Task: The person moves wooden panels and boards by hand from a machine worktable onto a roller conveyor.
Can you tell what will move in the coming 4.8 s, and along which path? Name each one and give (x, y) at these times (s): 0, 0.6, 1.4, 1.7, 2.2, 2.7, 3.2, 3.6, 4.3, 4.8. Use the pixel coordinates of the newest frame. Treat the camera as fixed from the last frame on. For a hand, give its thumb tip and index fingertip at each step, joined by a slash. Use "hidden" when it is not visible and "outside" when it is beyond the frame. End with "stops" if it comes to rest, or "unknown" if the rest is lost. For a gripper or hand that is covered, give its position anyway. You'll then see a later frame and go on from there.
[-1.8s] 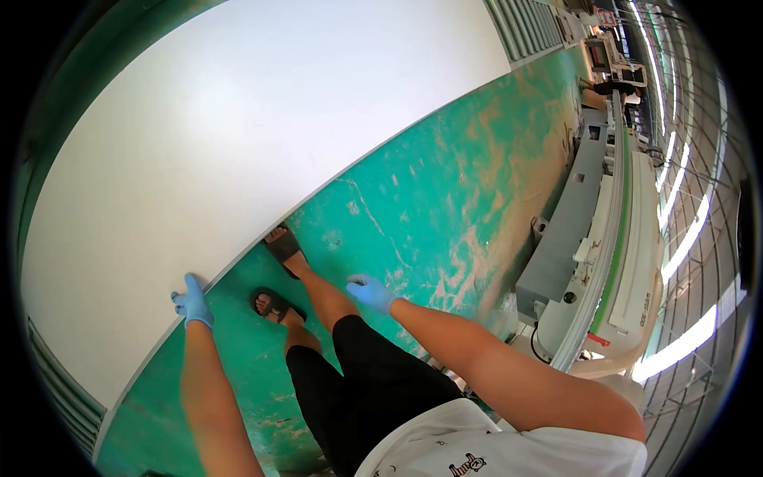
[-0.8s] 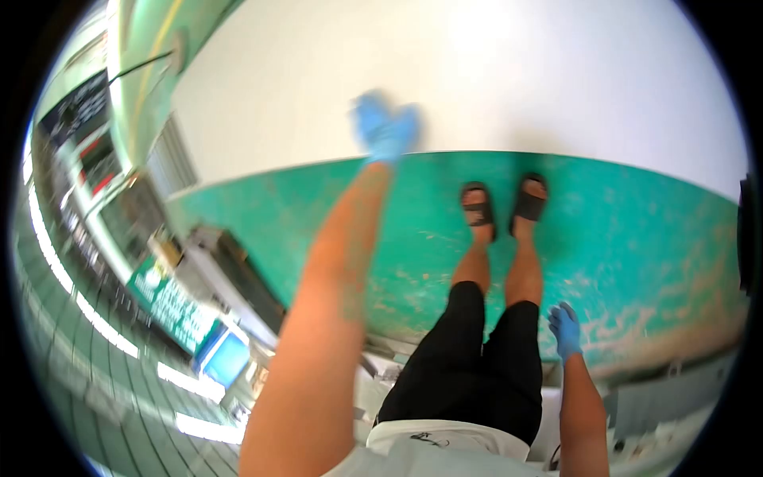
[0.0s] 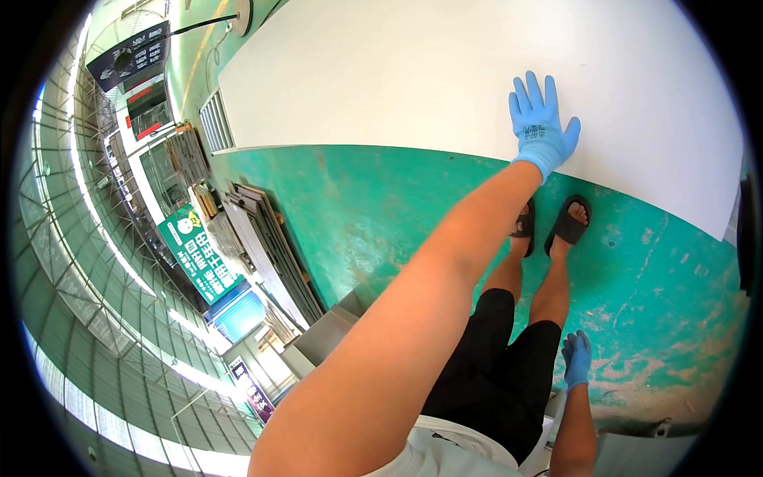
large white panel: (471, 70) (425, 69) (319, 248) stops
right hand: (581, 336)/(580, 330) (645, 243)/(646, 225) (488, 407)/(488, 398) (474, 435)/(476, 427) outside outside stops

